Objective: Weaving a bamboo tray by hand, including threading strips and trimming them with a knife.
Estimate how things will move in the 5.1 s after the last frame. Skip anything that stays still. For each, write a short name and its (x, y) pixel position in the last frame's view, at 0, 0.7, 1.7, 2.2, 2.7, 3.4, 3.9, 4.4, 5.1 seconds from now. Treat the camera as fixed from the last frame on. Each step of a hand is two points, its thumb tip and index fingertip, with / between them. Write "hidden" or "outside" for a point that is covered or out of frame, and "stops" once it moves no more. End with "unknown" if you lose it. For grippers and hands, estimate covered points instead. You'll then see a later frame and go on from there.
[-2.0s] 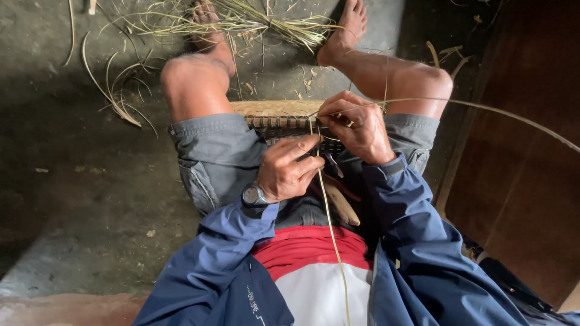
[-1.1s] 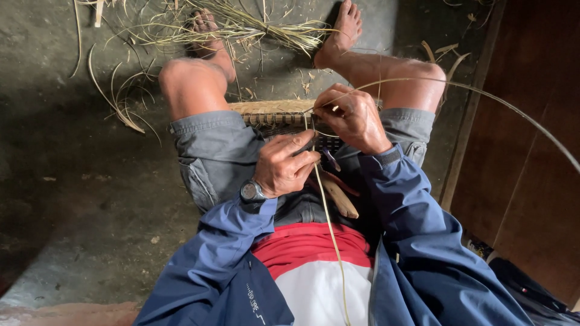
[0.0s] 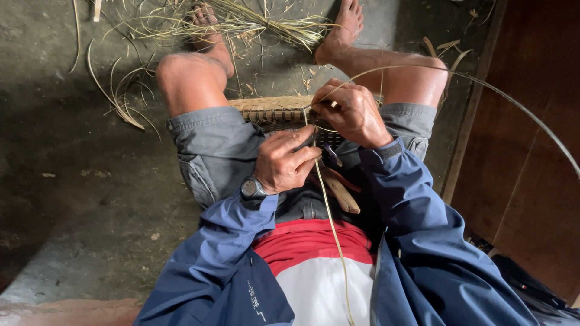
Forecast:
woven bamboo tray: (290, 107) (296, 107) (296, 110) (290, 107) (290, 107) (291, 108) (276, 105) (287, 107) (303, 109)
long thin bamboo strip: (435, 68) (449, 97) (336, 138) (331, 115) (329, 115) (327, 138) (291, 133) (310, 138) (320, 104)
awl with white and purple handle: (334, 157) (334, 157) (357, 123) (325, 116) (323, 115) (318, 110) (312, 93) (306, 72) (343, 147)
left hand: (318, 151)/(318, 153) (319, 156)/(321, 157) (312, 161)/(315, 161) (314, 159)/(317, 161) (313, 159)/(317, 160) (315, 158)/(315, 160) (309, 160)/(316, 158) (305, 156)/(309, 162) (315, 157)/(316, 160)
right hand: (314, 105)/(313, 101) (324, 118)/(323, 112) (370, 128)/(372, 124) (337, 112)/(339, 111) (335, 110)/(335, 109) (325, 110)/(325, 111) (279, 116)/(289, 113) (291, 85)/(303, 93) (354, 163)/(349, 156)

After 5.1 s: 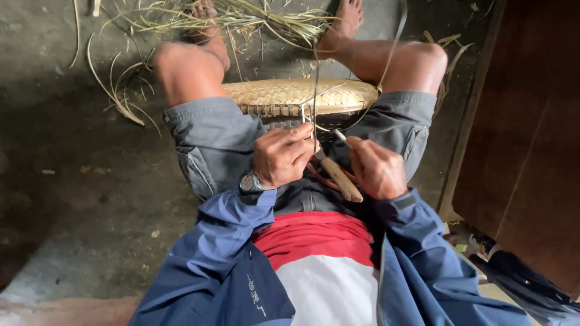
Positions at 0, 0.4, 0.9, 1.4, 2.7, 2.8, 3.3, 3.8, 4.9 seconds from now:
woven bamboo tray: (299, 95) (301, 97) (302, 98) (294, 105) (300, 107) (300, 107) (300, 108) (301, 109) (278, 104)
long thin bamboo strip: (316, 91) (321, 104) (325, 98) (338, 115) (457, 187) (456, 193) (455, 223) (402, 208) (440, 67)
left hand: (312, 144)/(313, 148) (314, 145)/(315, 146) (316, 147)/(317, 145) (322, 157)/(319, 153) (317, 158)/(315, 153) (318, 159)/(314, 155) (316, 158)/(314, 155) (316, 160)/(314, 157) (312, 160)/(306, 158)
right hand: (351, 151)/(346, 143) (352, 165)/(349, 156) (332, 156)/(333, 147) (342, 142)/(319, 129) (457, 59)/(454, 65) (457, 71)/(455, 76) (450, 99)/(448, 100) (438, 74)/(430, 74) (300, 105)/(304, 95)

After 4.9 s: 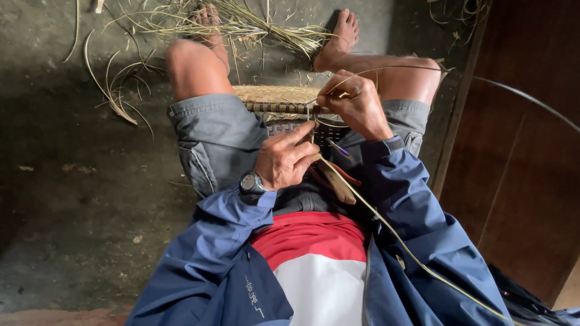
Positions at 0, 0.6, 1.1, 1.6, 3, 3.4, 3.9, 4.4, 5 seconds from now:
woven bamboo tray: (292, 100) (293, 100) (296, 101) (298, 104) (304, 101) (307, 102) (310, 106) (311, 104) (308, 101)
long thin bamboo strip: (444, 72) (446, 77) (461, 52) (410, 233) (396, 258) (393, 246) (380, 233) (376, 205) (370, 197)
left hand: (321, 154)/(315, 153) (321, 154)/(314, 153) (321, 155)/(316, 152) (319, 158)/(320, 148) (311, 109)/(301, 119) (305, 106)/(295, 113) (306, 119)/(306, 122) (311, 118)/(306, 117) (308, 112)/(301, 118)
right hand: (312, 102)/(316, 93) (312, 104)/(314, 98) (315, 98)/(319, 95) (317, 102)/(320, 99) (320, 105)/(330, 107) (322, 105)/(325, 99) (327, 100)/(333, 104) (326, 104)/(334, 104) (324, 105)/(329, 101)

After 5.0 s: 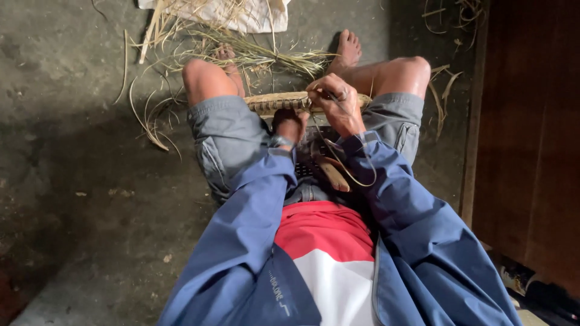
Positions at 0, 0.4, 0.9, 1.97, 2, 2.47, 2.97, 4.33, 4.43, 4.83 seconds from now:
woven bamboo tray: (299, 101) (298, 102) (299, 101) (306, 96) (307, 100) (312, 117) (319, 126) (328, 128) (326, 130) (334, 126)
long thin bamboo strip: (367, 185) (363, 175) (357, 158) (330, 104) (329, 107) (324, 127) (321, 148) (275, 236) (280, 245) (252, 249)
left hand: (305, 115)/(301, 123) (305, 107)/(299, 117) (305, 112)/(306, 114) (301, 110)/(293, 110) (301, 110)/(293, 108) (314, 118)/(318, 117) (325, 168)/(320, 166) outside (123, 264)/(156, 262) (226, 134)/(229, 135)
right hand: (305, 95)/(308, 90) (304, 93)/(305, 88) (306, 93)/(305, 85) (317, 90)/(320, 85) (318, 92)/(321, 87) (312, 88)/(314, 83) (323, 94)/(326, 93) (332, 95)/(333, 94) (330, 96)/(332, 95) (341, 96)/(340, 95)

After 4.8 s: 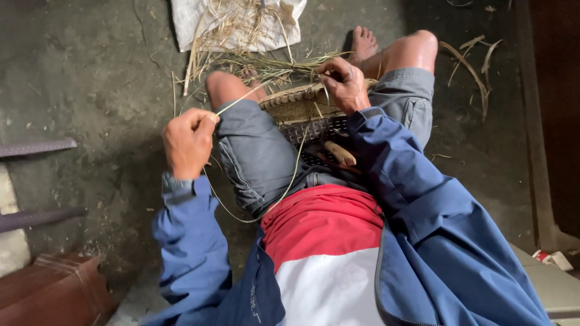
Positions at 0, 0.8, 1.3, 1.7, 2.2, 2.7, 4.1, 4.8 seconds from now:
woven bamboo tray: (310, 101) (306, 94) (315, 89) (315, 89) (320, 85) (322, 72) (317, 70) (316, 74)
long thin bamboo strip: (249, 221) (264, 181) (271, 182) (284, 172) (300, 151) (301, 149) (282, 134) (262, 139)
left hand: (210, 118)/(216, 121) (270, 80)/(270, 83) (295, 81)/(296, 84) (283, 70)/(295, 75) (307, 99)/(288, 82) (306, 83)/(291, 82) (302, 83)/(292, 79) (298, 87)/(290, 80)
right hand: (322, 76)/(320, 74) (335, 78)/(333, 73) (331, 75)/(325, 61) (347, 55)/(345, 55) (381, 17)/(371, 23) (319, 59)/(317, 57) (316, 58)/(317, 60) (312, 79)/(315, 82)

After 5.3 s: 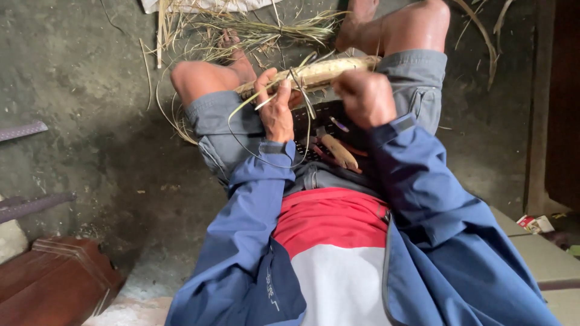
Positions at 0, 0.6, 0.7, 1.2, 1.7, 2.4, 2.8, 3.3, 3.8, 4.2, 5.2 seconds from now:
woven bamboo tray: (310, 75) (296, 83) (297, 80) (298, 83) (299, 82) (299, 81) (301, 81) (299, 83) (295, 84) (289, 85) (290, 84)
long thin bamboo strip: (245, 148) (245, 151) (243, 149) (234, 135) (234, 118) (240, 89) (242, 88) (226, 101) (245, 70) (240, 78) (218, 108)
left hand: (284, 81)/(275, 72) (278, 83)/(270, 79) (278, 83)/(271, 79) (277, 83)/(269, 77) (281, 85)/(272, 80) (287, 95)/(272, 85) (288, 87)/(288, 76) (290, 94)/(287, 78) (292, 101)/(285, 75) stops
right hand: (337, 84)/(337, 87) (296, 98)/(299, 99) (297, 101)/(301, 102) (296, 102)/(298, 109) (299, 102)/(300, 103) (297, 101)/(300, 103) (297, 100)/(297, 102) (304, 102)/(299, 100) (294, 94)/(297, 96) (290, 100)/(293, 103) (304, 94)/(306, 100)

